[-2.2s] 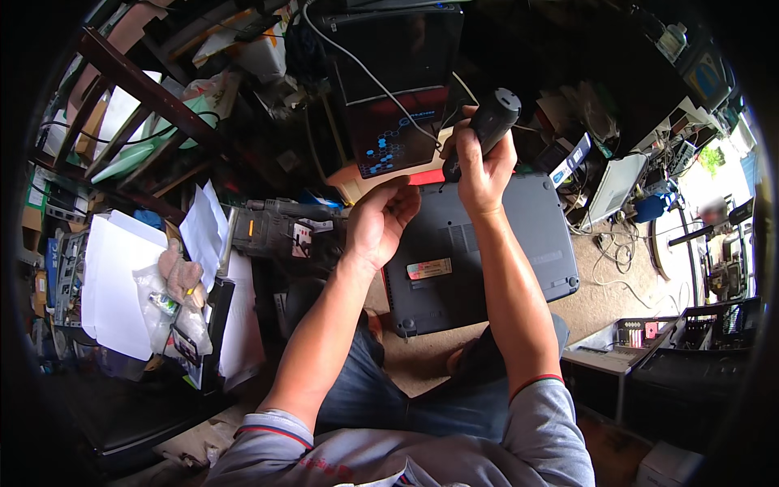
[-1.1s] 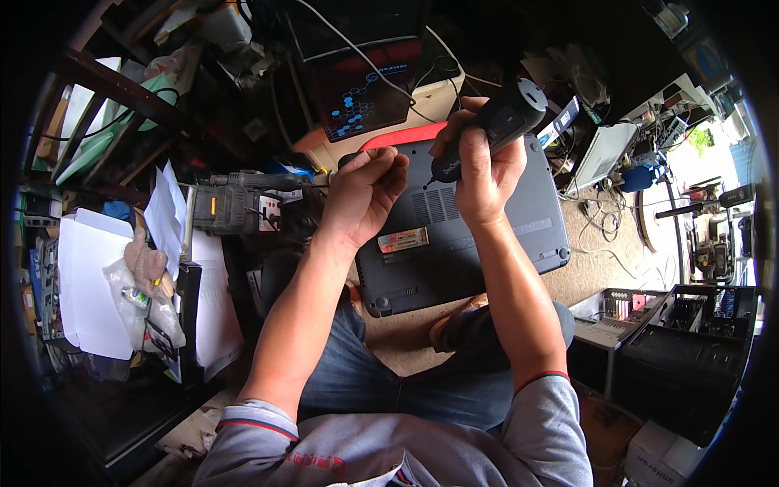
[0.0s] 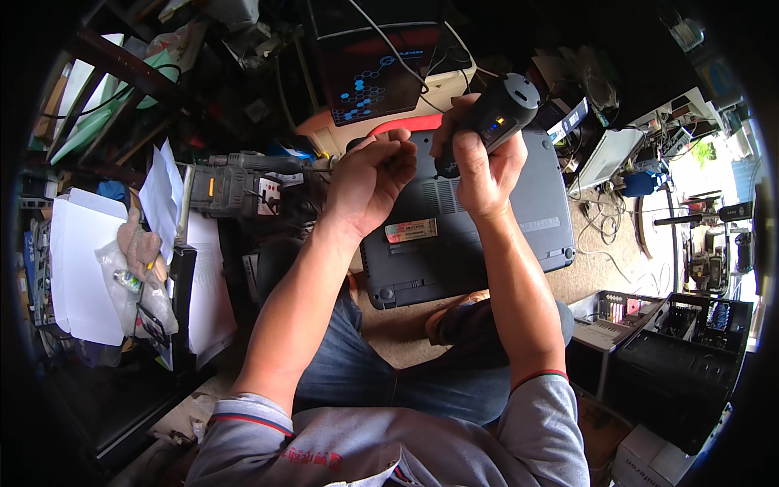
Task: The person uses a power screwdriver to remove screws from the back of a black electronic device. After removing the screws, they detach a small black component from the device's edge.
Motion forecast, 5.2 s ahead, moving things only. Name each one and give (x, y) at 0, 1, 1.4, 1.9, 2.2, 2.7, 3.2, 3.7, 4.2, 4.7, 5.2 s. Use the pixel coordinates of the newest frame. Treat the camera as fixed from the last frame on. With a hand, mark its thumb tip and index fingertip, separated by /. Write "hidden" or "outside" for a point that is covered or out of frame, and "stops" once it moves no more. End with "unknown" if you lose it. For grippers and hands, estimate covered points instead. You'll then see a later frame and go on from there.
black cordless power screwdriver: (488, 123) (489, 119) (490, 117) (507, 116) (549, 127) (568, 146) (555, 283) (524, 270) (513, 264) stops
left hand: (390, 142)/(402, 136) (401, 144)/(411, 135) (397, 145)/(409, 135) (398, 147)/(412, 138) (410, 139)/(436, 161) (438, 170)/(450, 192) (412, 169)/(431, 167) (413, 155)/(434, 162) stops
right hand: (460, 133)/(457, 103) (462, 127)/(460, 91) (458, 125)/(462, 93) (485, 121)/(474, 82) (569, 129)/(524, 63) (628, 146)/(567, 77) (591, 334)/(564, 224) (514, 298)/(509, 223) (483, 298)/(477, 229) (491, 290)/(481, 228) (488, 291)/(482, 226)

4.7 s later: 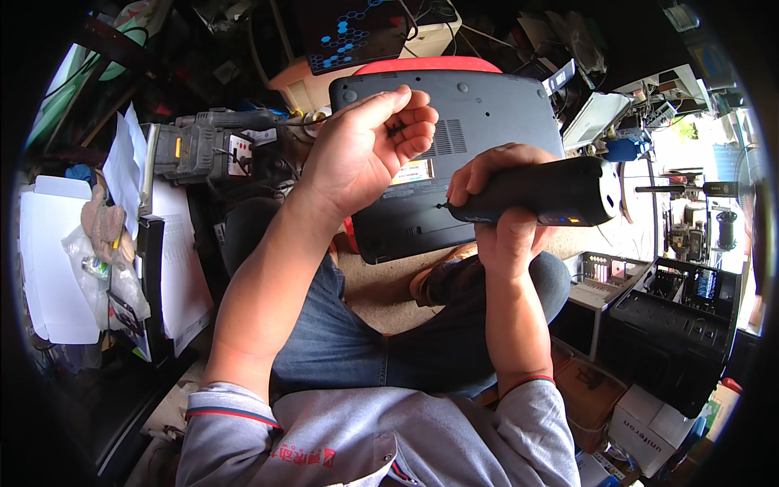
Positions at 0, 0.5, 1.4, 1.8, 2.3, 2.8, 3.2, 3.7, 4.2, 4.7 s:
black cordless power screwdriver: (533, 194) (534, 195) (554, 194) (628, 227) (617, 209) (602, 196) (599, 190) (599, 186) (603, 186) (607, 187)
bunch of small black screws: (394, 129) (394, 130) (392, 134) (412, 142) (434, 151) (454, 160) stops
left hand: (399, 87)/(423, 98) (400, 90)/(424, 102) (405, 102)/(426, 114) (485, 175)/(481, 203) (465, 143)/(478, 151) (463, 136)/(480, 140) stops
right hand: (513, 227)/(489, 163) (510, 228)/(491, 160) (567, 237)/(529, 137) (677, 280)/(671, 175) (634, 228)/(621, 167) (587, 195)/(589, 155) (570, 183)/(584, 149) (575, 178)/(581, 146) unknown

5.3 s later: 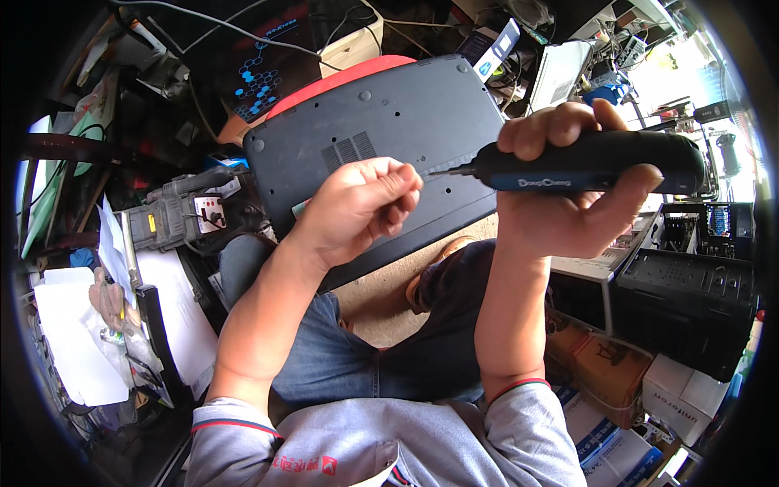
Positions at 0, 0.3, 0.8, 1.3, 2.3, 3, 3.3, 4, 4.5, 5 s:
black cordless power screwdriver: (582, 163) (535, 130) (517, 125) (496, 96) hidden (506, 97) (506, 95) (531, 109) (522, 97) (519, 60)
bunch of small black screws: (362, 173) (359, 169) (356, 167) (353, 166) hidden (355, 168) (358, 166) (380, 180) (365, 195) hidden
left hand: (407, 166)/(416, 186) (360, 144)/(376, 141) (357, 155)/(375, 139) (347, 133)/(379, 131) unknown
right hand: (652, 194)/(607, 98) (529, 124)/(520, 82) (499, 115)/(493, 80) (473, 94)/(454, 62) unknown

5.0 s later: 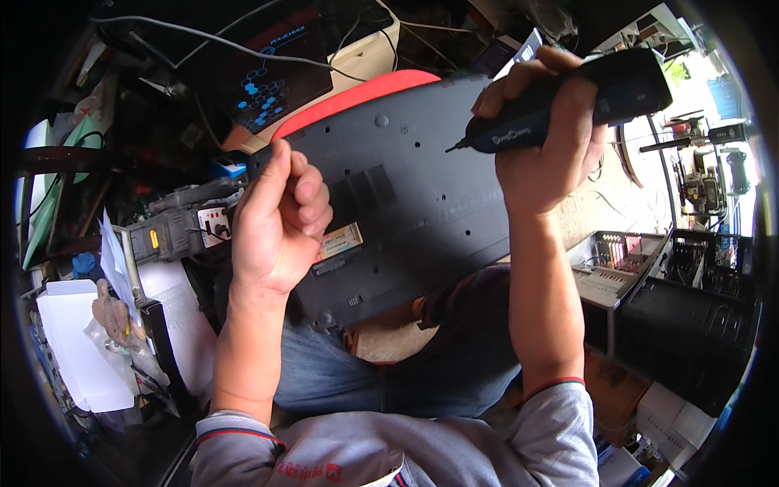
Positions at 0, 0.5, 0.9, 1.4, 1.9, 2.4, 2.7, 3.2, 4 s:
black cordless power screwdriver: (564, 103) (512, 79) (507, 73) (502, 70) (501, 68) (496, 64) (498, 64) (561, 96) (588, 71)
left hand: (276, 140)/(297, 167) (309, 139)/(328, 165) (315, 134)/(338, 160) (325, 149)/(349, 152) (341, 183)/(361, 147) (346, 171)/(362, 149) (347, 169)/(366, 149) (390, 156)/(411, 164) (377, 157)/(392, 178)
right hand: (574, 76)/(545, 42) (493, 86)/(465, 45) (476, 76)/(453, 41) (457, 79)/(441, 45) (454, 73)/(440, 41) (447, 67)/(435, 44) (459, 67)/(444, 36) (642, 116)/(539, 14) (574, 48)/(569, 44)

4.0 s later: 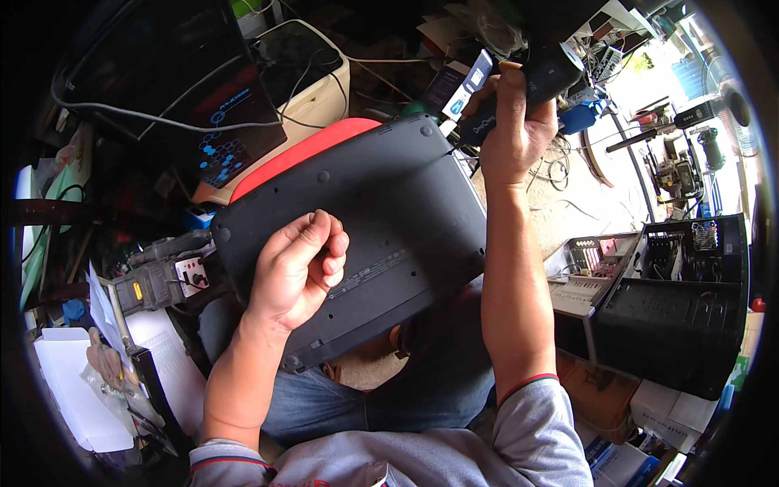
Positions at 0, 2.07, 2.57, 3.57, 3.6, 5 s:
black cordless power screwdriver: (521, 94) (518, 93) (519, 93) (545, 87) (538, 78) (471, 51)
right hand: (504, 73)/(500, 69) (498, 72)/(494, 71) (500, 71)/(496, 70) (602, 59)/(551, 29) (584, 52)/(544, 32) (458, 25)/(458, 29)

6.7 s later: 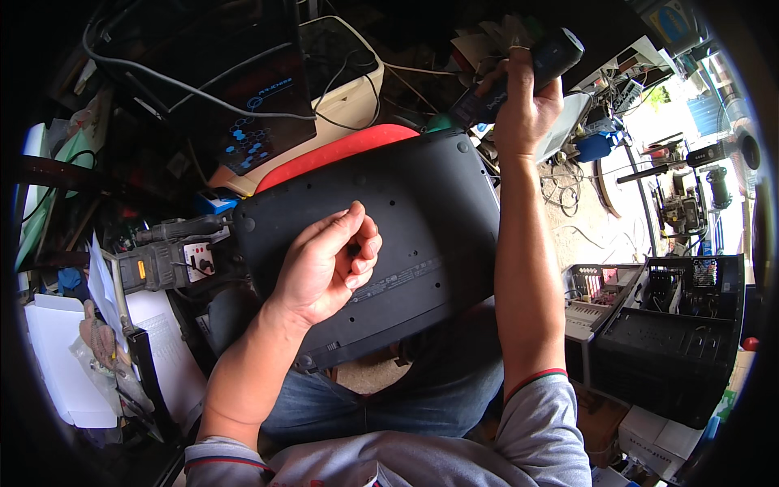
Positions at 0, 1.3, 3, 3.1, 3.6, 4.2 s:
black cordless power screwdriver: (519, 79) (628, 272) (604, 256) (604, 256) (604, 254) (607, 310)
left hand: (352, 204)/(366, 233) (333, 279)/(326, 319) (376, 293)/(395, 289) (373, 292)/(395, 288) (381, 293)/(402, 304) (422, 298)/(445, 313)
right hand: (517, 52)/(513, 49) (651, 267)/(639, 227) (601, 244)/(595, 222) (601, 245)/(595, 223) (602, 243)/(596, 218) (664, 325)/(647, 261)

